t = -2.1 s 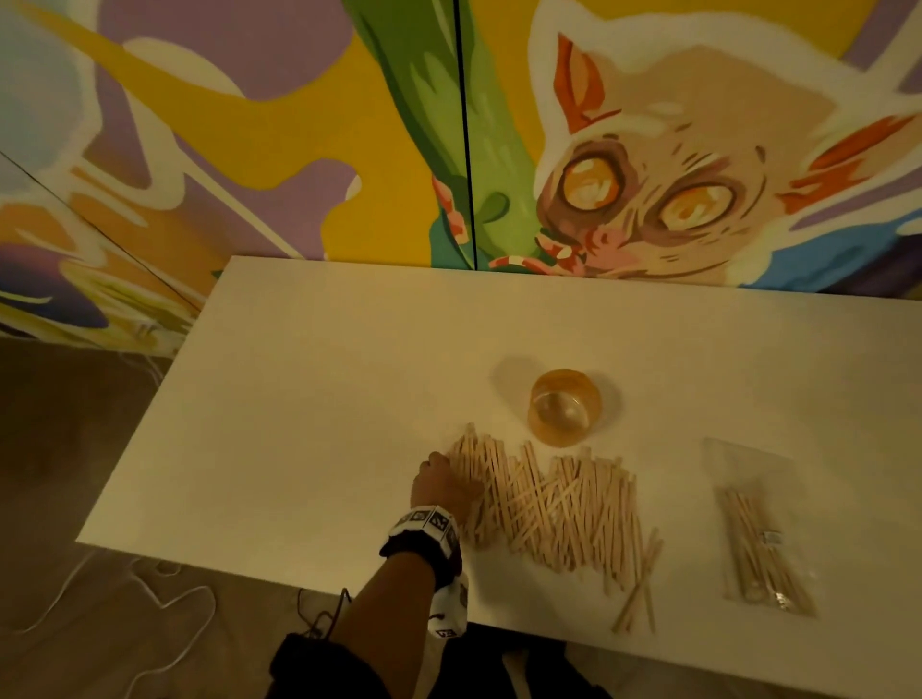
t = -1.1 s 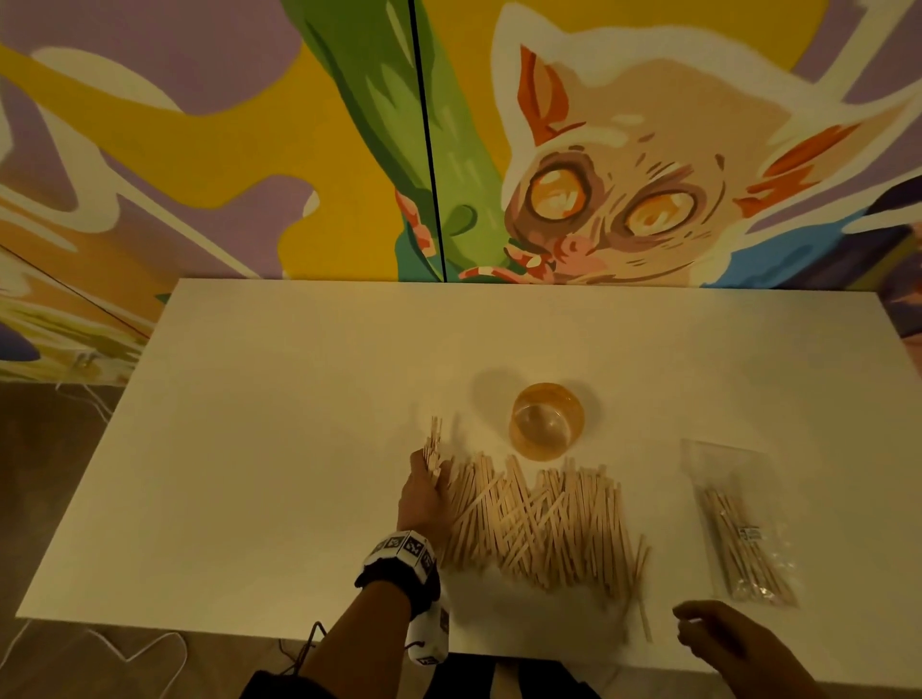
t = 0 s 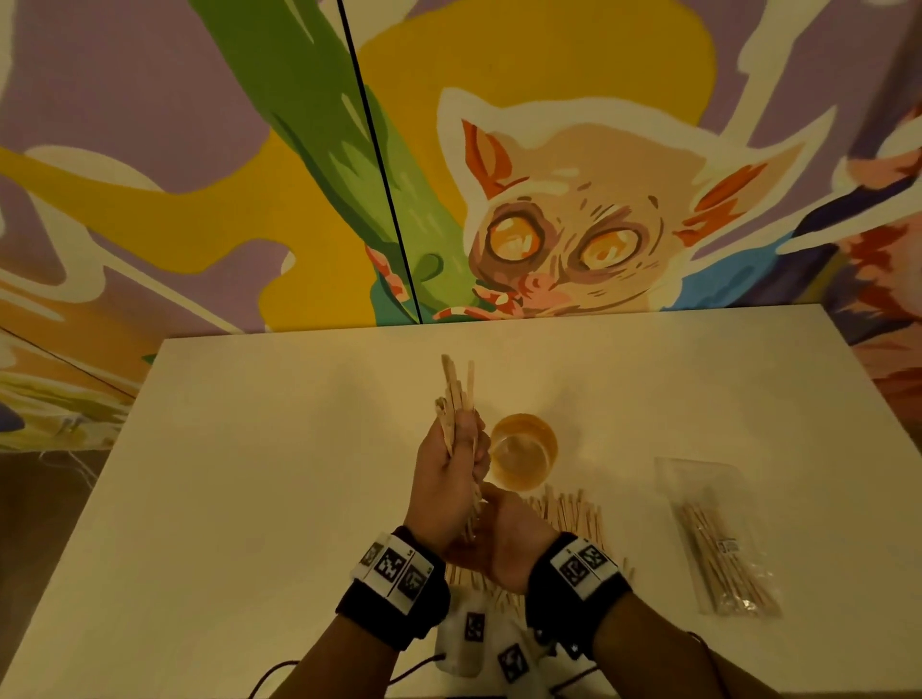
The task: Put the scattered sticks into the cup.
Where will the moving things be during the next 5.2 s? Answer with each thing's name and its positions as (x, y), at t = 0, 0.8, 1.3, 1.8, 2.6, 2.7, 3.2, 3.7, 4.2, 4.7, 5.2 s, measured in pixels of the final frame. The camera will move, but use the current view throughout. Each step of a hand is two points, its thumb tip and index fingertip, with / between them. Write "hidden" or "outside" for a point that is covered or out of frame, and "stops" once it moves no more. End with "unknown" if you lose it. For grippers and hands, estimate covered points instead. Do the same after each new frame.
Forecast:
bunch of wooden sticks: (461, 432) (450, 404) (477, 403) (499, 407) (524, 421) (536, 424) (529, 429) stops
bunch of wooden sticks: hidden hidden hidden hidden hidden hidden (465, 555) (463, 544) (450, 535) (445, 483) (510, 386)
bunch of wooden sticks: hidden hidden hidden hidden hidden hidden (609, 548) (580, 547) (570, 548) (604, 507) (570, 384)
left hand: (467, 412)/(483, 438) (501, 404)/(476, 417) (527, 389)/(499, 424) (556, 370)/(531, 411) (561, 405)/(547, 415) (563, 405)/(536, 394) (488, 495)/(433, 487) (474, 547)/(438, 535) (451, 542)/(449, 553) (450, 490)/(448, 504) (517, 392)/(514, 399)
right hand: (469, 481)/(434, 501) (460, 442)/(424, 441) (482, 415)/(461, 422) (529, 411)/(498, 416) (676, 505)/(663, 501) (678, 512)/(667, 508) (663, 544)/(658, 542) (552, 556)/(606, 537) (567, 547)/(577, 551) (600, 502)/(604, 495) (561, 391)/(566, 386)

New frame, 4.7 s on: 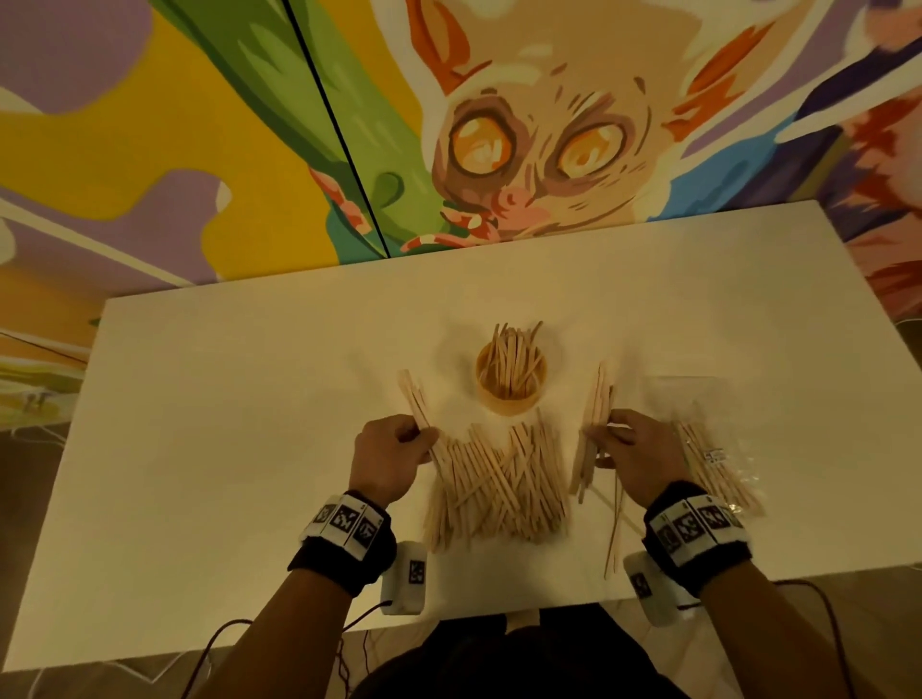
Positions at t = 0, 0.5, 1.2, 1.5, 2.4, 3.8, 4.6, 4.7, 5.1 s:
bunch of wooden sticks: (425, 425) (486, 315) (499, 351) hidden hidden hidden hidden hidden hidden
bunch of wooden sticks: (592, 432) (552, 308) (522, 343) (514, 349) hidden hidden hidden hidden hidden
bunch of wooden sticks: hidden hidden hidden hidden (546, 475) (546, 475) (537, 471) (535, 466) (543, 434)
few thin wooden sticks: (615, 530) (615, 530) (615, 530) (615, 530) (615, 530) (614, 524) (618, 487) (612, 481) (585, 437)
left hand: (432, 431)/(432, 445) (494, 322)/(493, 330) (498, 359)/(497, 351) (465, 362)/(460, 344) (507, 334)/(504, 306) (575, 472)/(521, 481) (534, 471)/(517, 459) (531, 469)/(514, 462) (543, 450)/(521, 465)
right hand: (589, 427)/(592, 421) (543, 317)/(548, 310) (519, 360)/(520, 348) (532, 364)/(526, 357) (541, 357)/(552, 333) (599, 520)/(644, 501) (608, 498)/(620, 500) (598, 484)/(609, 485) (582, 443)/(576, 436)

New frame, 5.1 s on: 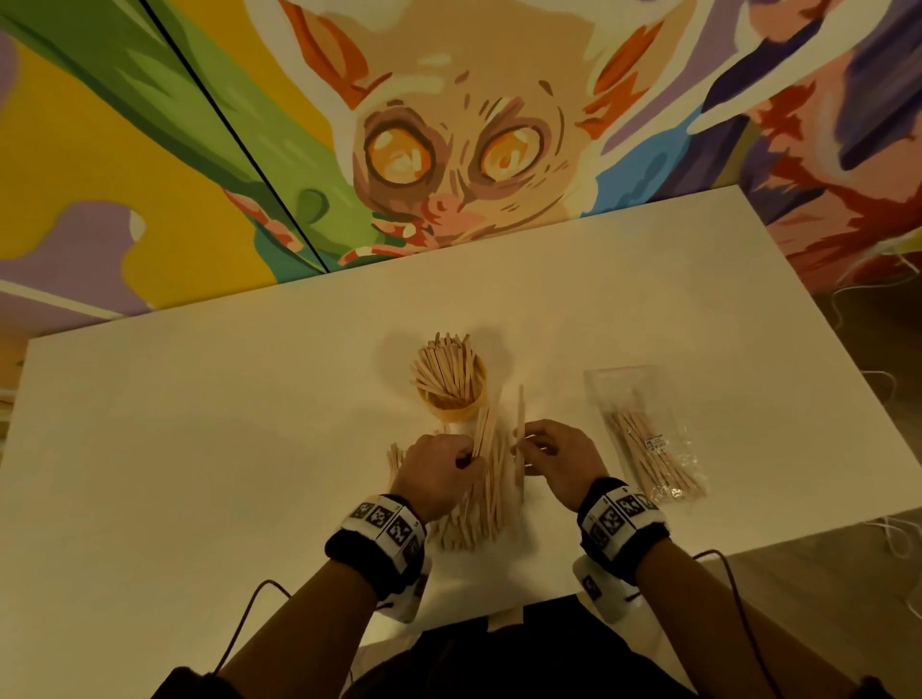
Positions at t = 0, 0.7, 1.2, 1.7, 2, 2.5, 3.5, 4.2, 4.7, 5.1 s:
bunch of wooden sticks: (481, 441) (448, 359) (444, 367) hidden hidden hidden hidden hidden hidden hidden
few thin wooden sticks: (520, 440) (463, 353) (463, 364) hidden hidden hidden hidden hidden hidden hidden
bunch of wooden sticks: hidden hidden hidden (395, 510) (407, 500) (402, 501) (411, 344) (433, 367) hidden hidden
bunch of wooden sticks: hidden hidden hidden (489, 484) (483, 484) (488, 479) (492, 324) (458, 364) hidden hidden
left hand: (484, 456)/(460, 475) (450, 372)/(450, 386) (445, 375)/(437, 373) (406, 466)/(372, 466) (424, 486)/(382, 478) (397, 486)/(388, 487) (417, 342)/(415, 344) (441, 375)/(440, 374) (376, 414)/(370, 391) (412, 496)/(397, 497)
right hand: (522, 445)/(516, 439) (464, 362)/(460, 364) (471, 365)/(470, 376) (475, 455)/(526, 440) (465, 481)/(521, 451) (481, 476)/(504, 470) (495, 325)/(506, 316) (454, 378)/(458, 374) (493, 390)/(499, 379) (483, 470)/(491, 482)

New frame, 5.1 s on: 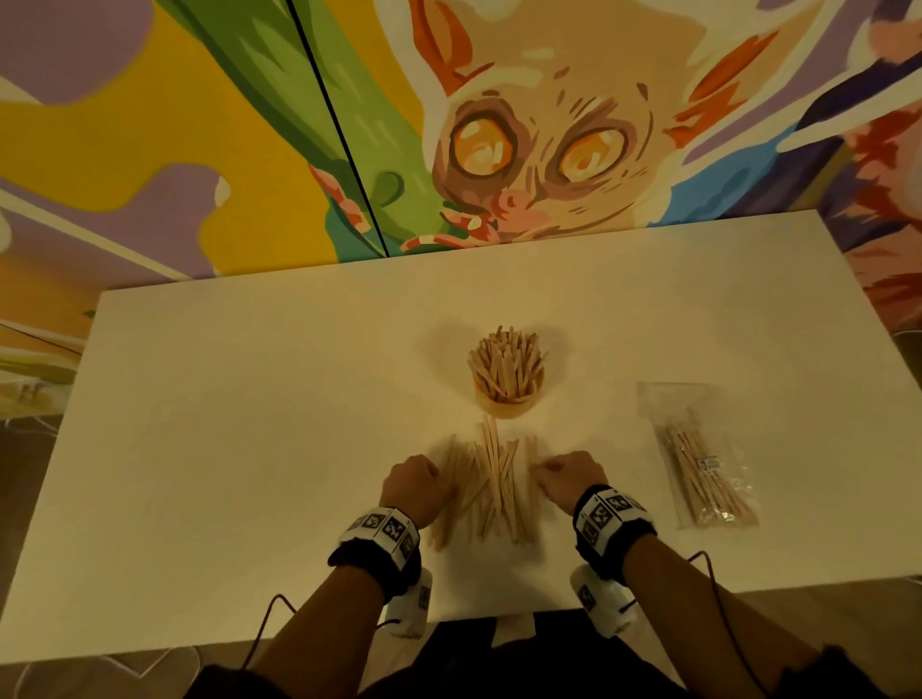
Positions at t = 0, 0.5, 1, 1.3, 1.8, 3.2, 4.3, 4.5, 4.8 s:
bunch of wooden sticks: (487, 486) (494, 479) (492, 479) (491, 472) (474, 445) (484, 420) (465, 359) (490, 353) (509, 356)
left hand: (456, 484)/(440, 484) (485, 488)/(485, 495) (485, 489)/(492, 482) (485, 485)/(502, 478) (477, 450)/(473, 459) (456, 406)/(461, 401) (465, 355)/(465, 355) (501, 359)/(495, 363) (521, 372)/(506, 367)
right hand: (529, 468)/(535, 481) (489, 469)/(497, 479) (486, 472)/(501, 469) (491, 476)/(500, 463) (480, 475)/(471, 457) (524, 393)/(508, 422) (539, 383)/(552, 393) (534, 384)/(553, 381) (540, 380)/(537, 377)

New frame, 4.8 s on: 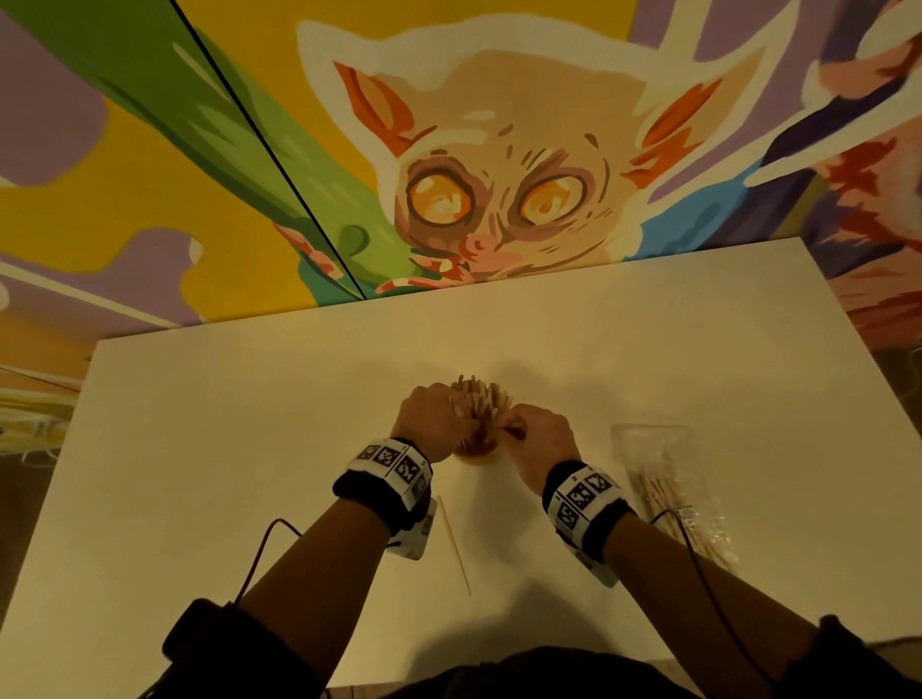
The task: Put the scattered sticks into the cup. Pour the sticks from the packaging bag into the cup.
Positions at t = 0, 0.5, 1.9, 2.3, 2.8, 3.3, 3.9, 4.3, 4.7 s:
single wooden stick: (454, 546) (454, 546) (447, 541) (452, 538) (447, 532) (463, 414) hidden hidden hidden
left hand: (480, 424)/(467, 417) (486, 430)/(456, 385) (453, 518)/(440, 522) (460, 517)/(439, 516) (461, 510)/(453, 521) (467, 426)/(466, 426) (456, 436)/(448, 414) (446, 414)/(440, 369) (456, 420)/(456, 384)
right hand: (499, 433)/(495, 430) (492, 425)/(491, 409) (452, 555)/(469, 541) (456, 552)/(464, 551) (448, 539)/(456, 532) (493, 437)/(515, 402) (484, 424)/(485, 392) (481, 412)/(486, 370) (476, 409)/(472, 372)

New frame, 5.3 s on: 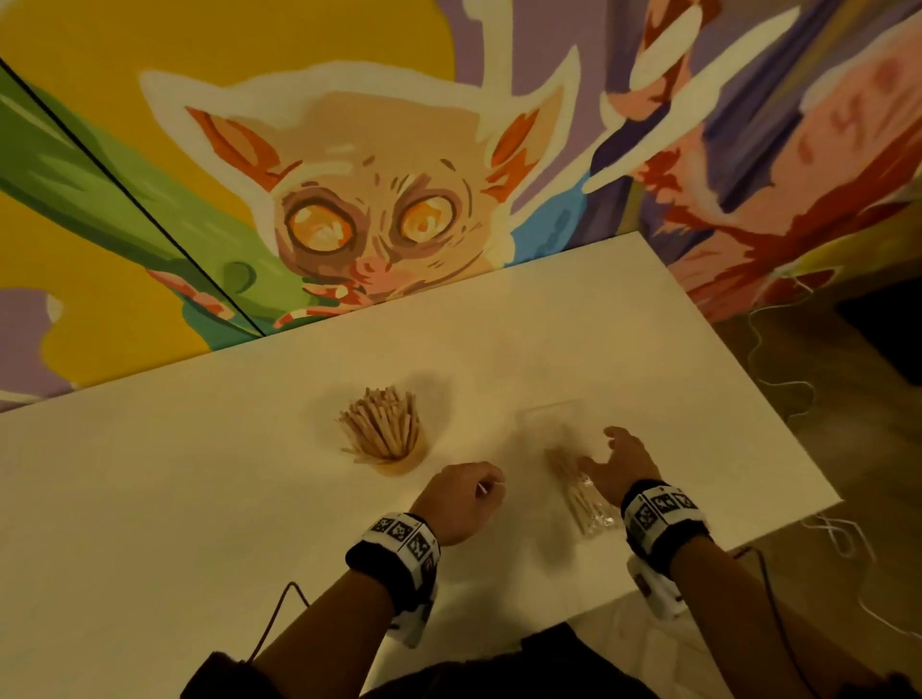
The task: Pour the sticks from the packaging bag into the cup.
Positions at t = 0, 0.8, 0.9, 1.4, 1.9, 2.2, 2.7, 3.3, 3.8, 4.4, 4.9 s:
clear plastic bag of sticks: (571, 468) (575, 450) (574, 440) (535, 403) (489, 369) (467, 369) (420, 333) (426, 365) (418, 372) (441, 368) (439, 356)
left hand: (502, 487)/(504, 482) (543, 420)/(549, 426) (538, 410)/(544, 416) (475, 356)/(489, 364) (507, 452)/(481, 401) (469, 448)/(488, 443) (445, 434)/(436, 421) (448, 435)/(455, 432) (446, 421)/(458, 383) (401, 330)/(400, 307) (388, 336)/(388, 308)
right hand: (570, 458)/(602, 431) (582, 461)/(577, 444) (581, 440)/(574, 430) (544, 391)/(527, 394) (483, 388)/(498, 379) (443, 348)/(426, 335) (404, 407)/(379, 385) (398, 331)/(371, 321) (402, 360)/(363, 362) (410, 361)/(379, 310) (444, 326)/(394, 353)

